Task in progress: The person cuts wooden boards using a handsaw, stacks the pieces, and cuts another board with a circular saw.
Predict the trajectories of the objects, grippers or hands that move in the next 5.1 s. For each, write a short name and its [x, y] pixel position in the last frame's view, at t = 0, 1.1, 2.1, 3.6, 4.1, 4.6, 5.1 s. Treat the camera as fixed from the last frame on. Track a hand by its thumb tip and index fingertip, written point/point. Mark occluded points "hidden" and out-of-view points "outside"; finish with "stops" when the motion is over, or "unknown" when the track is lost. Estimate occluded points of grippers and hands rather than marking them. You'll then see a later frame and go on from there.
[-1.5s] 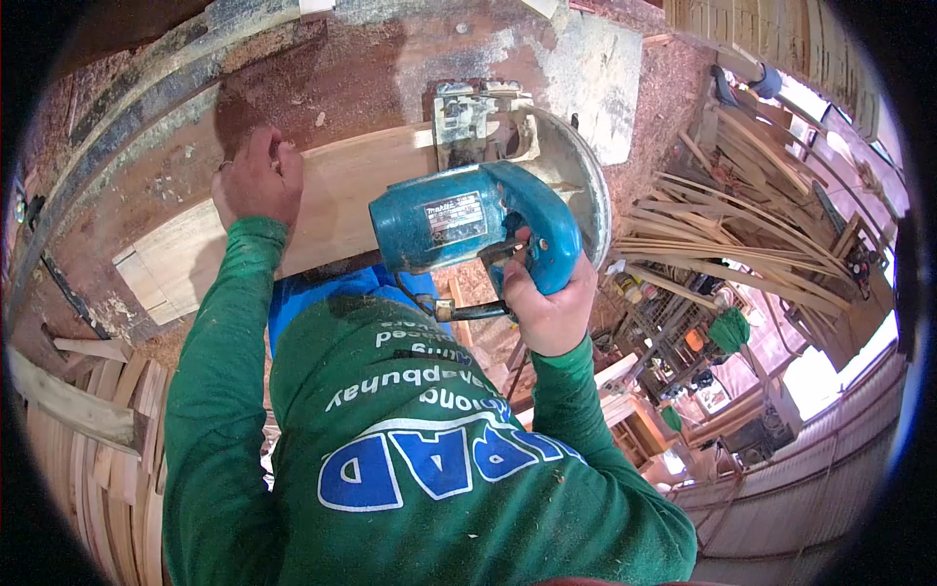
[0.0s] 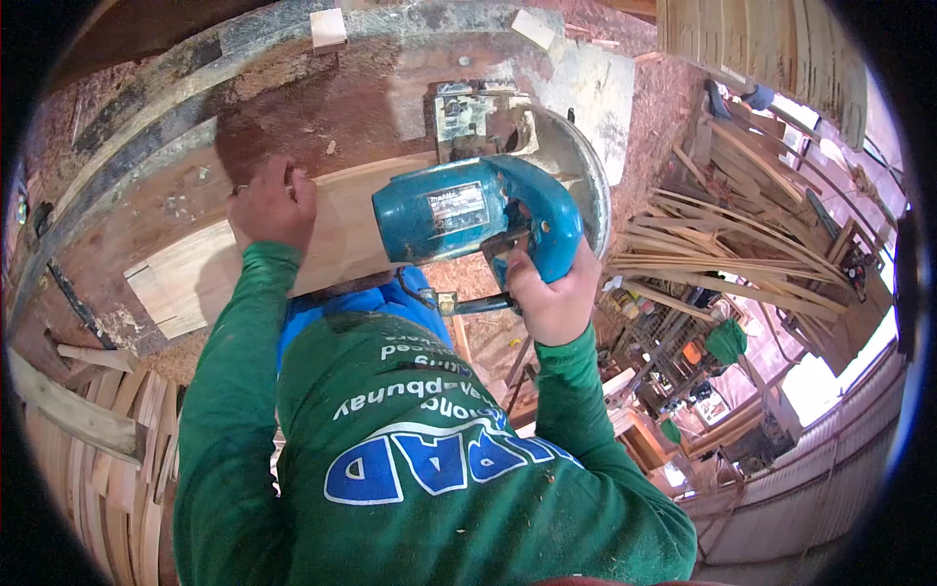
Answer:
teal circular saw: [490, 201] [537, 360] [545, 352] [558, 349] [547, 329] [524, 309] [520, 300]
pale curved wooden board: [340, 227] [413, 226] [425, 264] [434, 246] [410, 226] [382, 221] [386, 223]
left hand: [297, 175]/[287, 165] [530, 222]/[571, 160] [408, 238]/[464, 142] [377, 258]/[405, 154] [279, 143]/[245, 118] [217, 167]/[201, 164] [216, 163]/[200, 162]
right hand: [518, 259]/[526, 235] [542, 371]/[544, 364] [550, 361]/[551, 354] [557, 363]/[563, 348] [556, 351]/[552, 335] [562, 341]/[537, 318] [560, 335]/[538, 316]

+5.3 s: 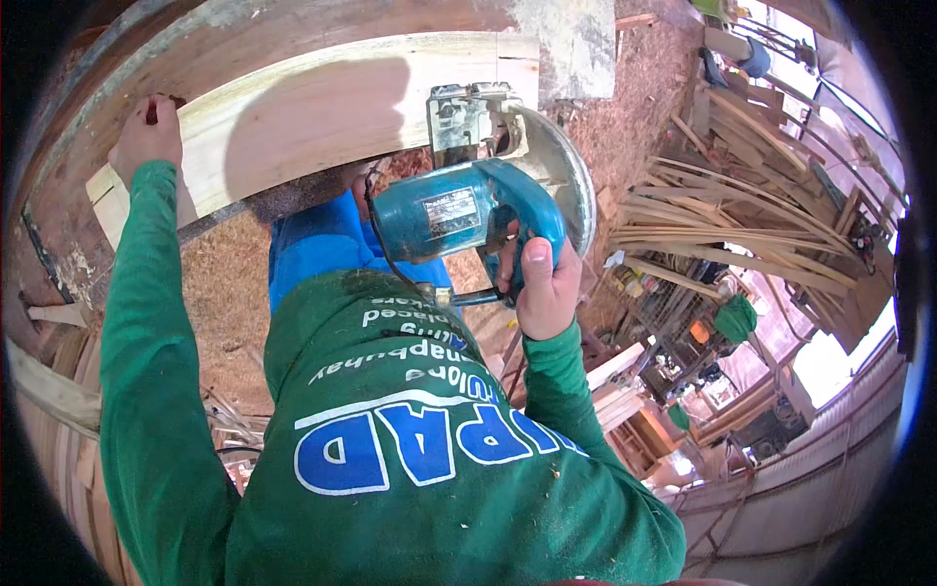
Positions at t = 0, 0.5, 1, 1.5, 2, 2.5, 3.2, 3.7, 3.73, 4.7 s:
teal circular saw: [482, 198] [482, 195] [482, 191] [482, 188] [481, 181] [481, 176] [481, 161] [481, 147] [480, 145] [477, 120]
left hand: [162, 97]/[153, 104] [163, 98]/[156, 101] [162, 100]/[156, 104] [161, 104]/[153, 109] [164, 103]/[152, 107] [162, 109]/[155, 112] [161, 110]/[154, 111] [160, 115]/[156, 120] stops
right hand: [535, 237]/[513, 233] [531, 234]/[514, 235] [530, 233]/[515, 236] [522, 229]/[513, 231] [495, 234]/[509, 211] [498, 241]/[511, 219] [501, 226]/[513, 203] [501, 211]/[514, 190] [501, 211]/[513, 190] [502, 189]/[514, 164]

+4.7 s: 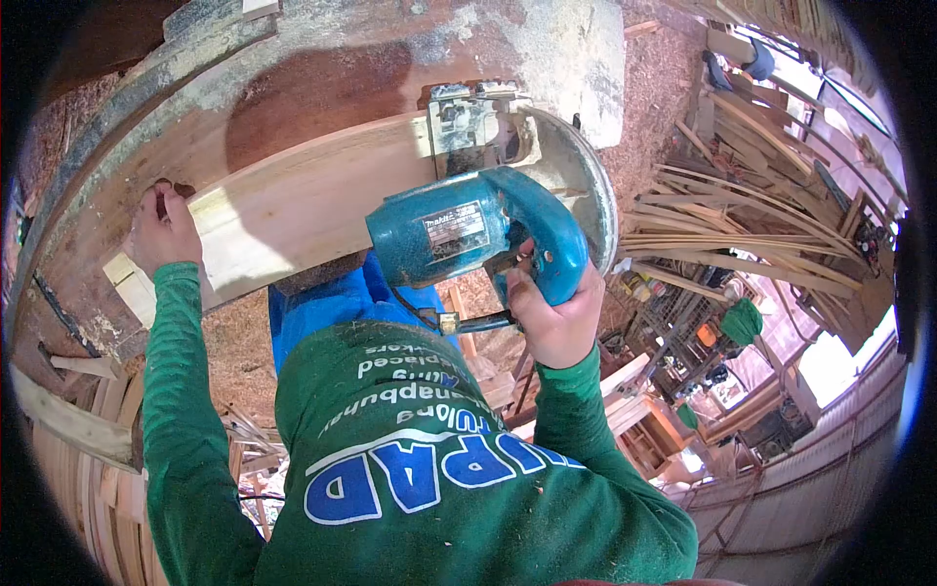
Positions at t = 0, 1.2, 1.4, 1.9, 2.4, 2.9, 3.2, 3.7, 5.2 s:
teal circular saw: [490, 208] [490, 190] [491, 188] [494, 182] [496, 172] [493, 160] [485, 104] [589, 307] [459, 380]
left hand: [171, 187]/[164, 186] [172, 198]/[166, 196] [172, 199]/[166, 198] [174, 201]/[169, 199] [173, 201]/[169, 196] [176, 196]/[172, 193] [176, 188]/[173, 186] [185, 166]/[177, 164] [684, 555]/[677, 559]
right hand: [514, 279]/[526, 252] [516, 263]/[528, 227] [516, 263]/[527, 230] [521, 257]/[532, 227] [523, 249]/[534, 215] [528, 226]/[538, 194] [529, 149]/[531, 123] [594, 340]/[608, 317] [466, 382]/[472, 376]

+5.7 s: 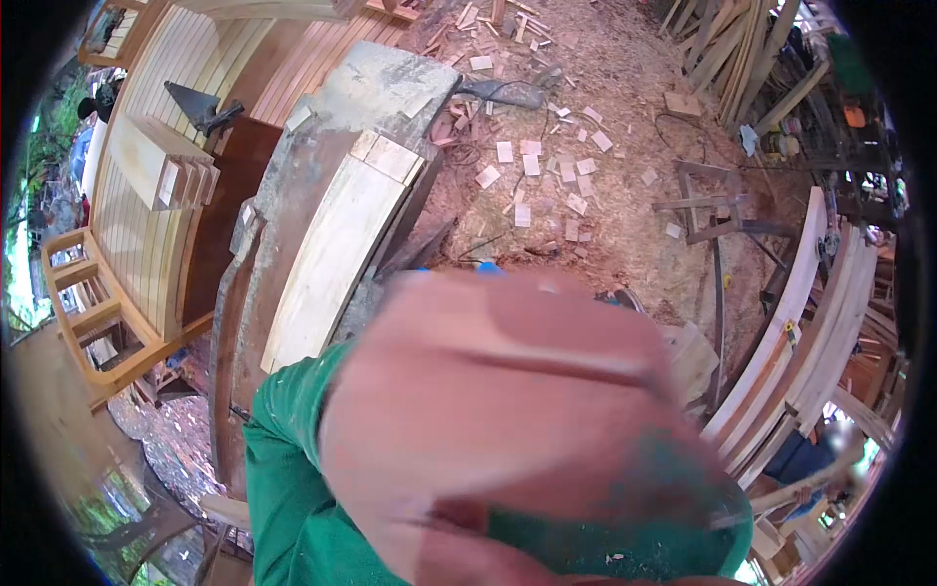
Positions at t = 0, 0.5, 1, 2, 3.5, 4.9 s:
teal circular saw: [621, 299] [603, 339] [588, 370] [548, 438] [589, 334] [605, 274]
pale curved wooden board: [331, 256] [331, 256] [331, 256] [331, 256] [192, 293] [274, 354]
left hand: [678, 567]/[589, 533] [632, 568]/[597, 525] [370, 152]/[361, 162] [346, 115]/[340, 107] [322, 265]/[292, 243] [322, 358]/[328, 349]
right hand: [600, 330]/[610, 316] [593, 346]/[604, 335] [583, 381]/[597, 370] [527, 440]/[546, 430] [572, 347]/[583, 332] [598, 289]/[605, 279]

